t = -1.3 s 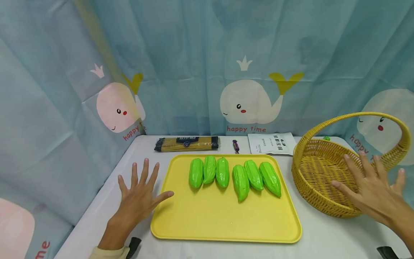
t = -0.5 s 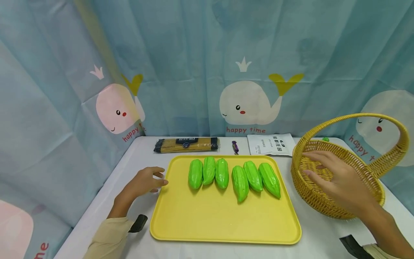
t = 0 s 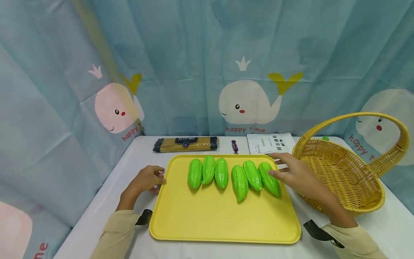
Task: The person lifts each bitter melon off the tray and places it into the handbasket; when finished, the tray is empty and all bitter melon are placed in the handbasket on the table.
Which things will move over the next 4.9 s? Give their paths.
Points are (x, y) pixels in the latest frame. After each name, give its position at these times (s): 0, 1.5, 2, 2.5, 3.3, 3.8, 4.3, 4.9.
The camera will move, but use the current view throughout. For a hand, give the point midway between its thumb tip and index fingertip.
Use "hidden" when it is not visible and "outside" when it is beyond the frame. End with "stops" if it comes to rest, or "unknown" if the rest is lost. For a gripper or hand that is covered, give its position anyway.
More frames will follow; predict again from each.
green bitter melon: (269, 179) (271, 174) (286, 178) (316, 176) (321, 155) (313, 160) (308, 166) (309, 167)
right hand: (266, 163) (264, 166) (280, 166) (314, 161) (320, 143) (311, 149) (305, 156) (312, 155)

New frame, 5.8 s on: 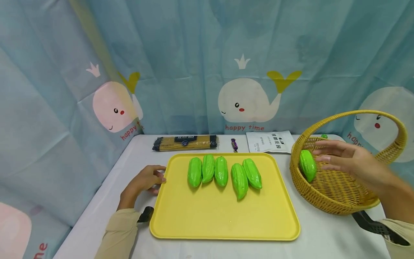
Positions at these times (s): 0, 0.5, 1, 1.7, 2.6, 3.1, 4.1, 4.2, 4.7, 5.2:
green bitter melon: (252, 173) (252, 173) (252, 173) (254, 176) (261, 178) (281, 177) (333, 158) (333, 156) (329, 153) (327, 158)
right hand: (316, 151) (284, 164) (258, 165) (250, 173) (254, 170) (272, 165) (331, 145) (333, 143) (330, 143) (328, 149)

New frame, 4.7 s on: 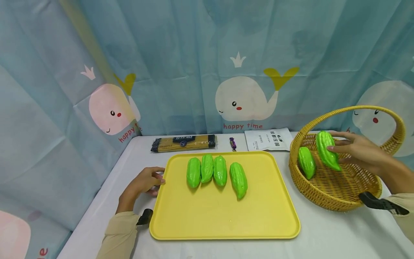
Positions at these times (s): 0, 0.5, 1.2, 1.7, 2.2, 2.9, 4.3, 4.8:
green bitter melon: (327, 150) (326, 155) (318, 162) stops
right hand: (328, 139) (326, 145) (318, 152) (324, 149) (326, 141) (287, 161) (235, 176) (234, 178)

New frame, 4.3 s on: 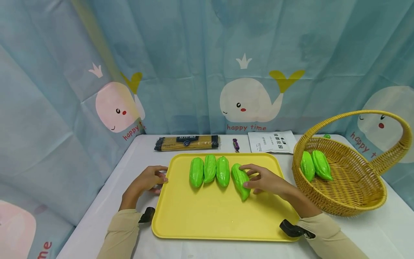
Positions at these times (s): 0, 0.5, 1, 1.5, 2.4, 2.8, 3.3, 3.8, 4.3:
green bitter melon: (241, 181) (242, 186) (255, 186) (286, 177) (334, 161) (340, 156) (341, 159) (338, 162) (336, 163)
right hand: (237, 177) (237, 179) (249, 177) (282, 166) (335, 151) (343, 146) (342, 151) (340, 154) (339, 154)

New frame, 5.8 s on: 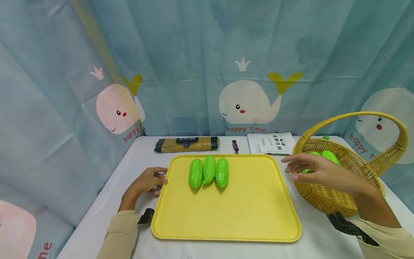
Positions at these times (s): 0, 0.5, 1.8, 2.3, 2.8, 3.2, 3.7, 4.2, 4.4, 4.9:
green bitter melon: (222, 173) (222, 173) (222, 176) (230, 183) (240, 181) (259, 172) (300, 167) (325, 167) (324, 169) (321, 177)
right hand: (285, 170) (246, 175) (217, 175) (221, 179) (230, 172) (250, 161) (296, 151) (323, 151) (320, 154) (318, 166)

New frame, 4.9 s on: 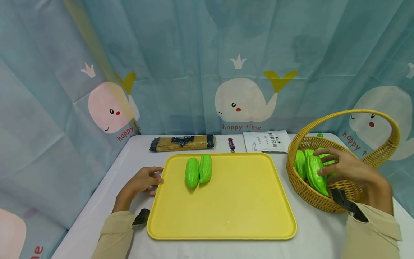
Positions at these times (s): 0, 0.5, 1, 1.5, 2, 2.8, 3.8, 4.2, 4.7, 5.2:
green bitter melon: (205, 168) (205, 168) (205, 168) (205, 168) (205, 168) (205, 168) (205, 168) (205, 168) (206, 169) (214, 172)
right hand: (314, 163) (313, 168) (313, 162) (305, 154) (276, 153) (235, 163) (205, 161) (200, 159) (201, 160) (208, 162)

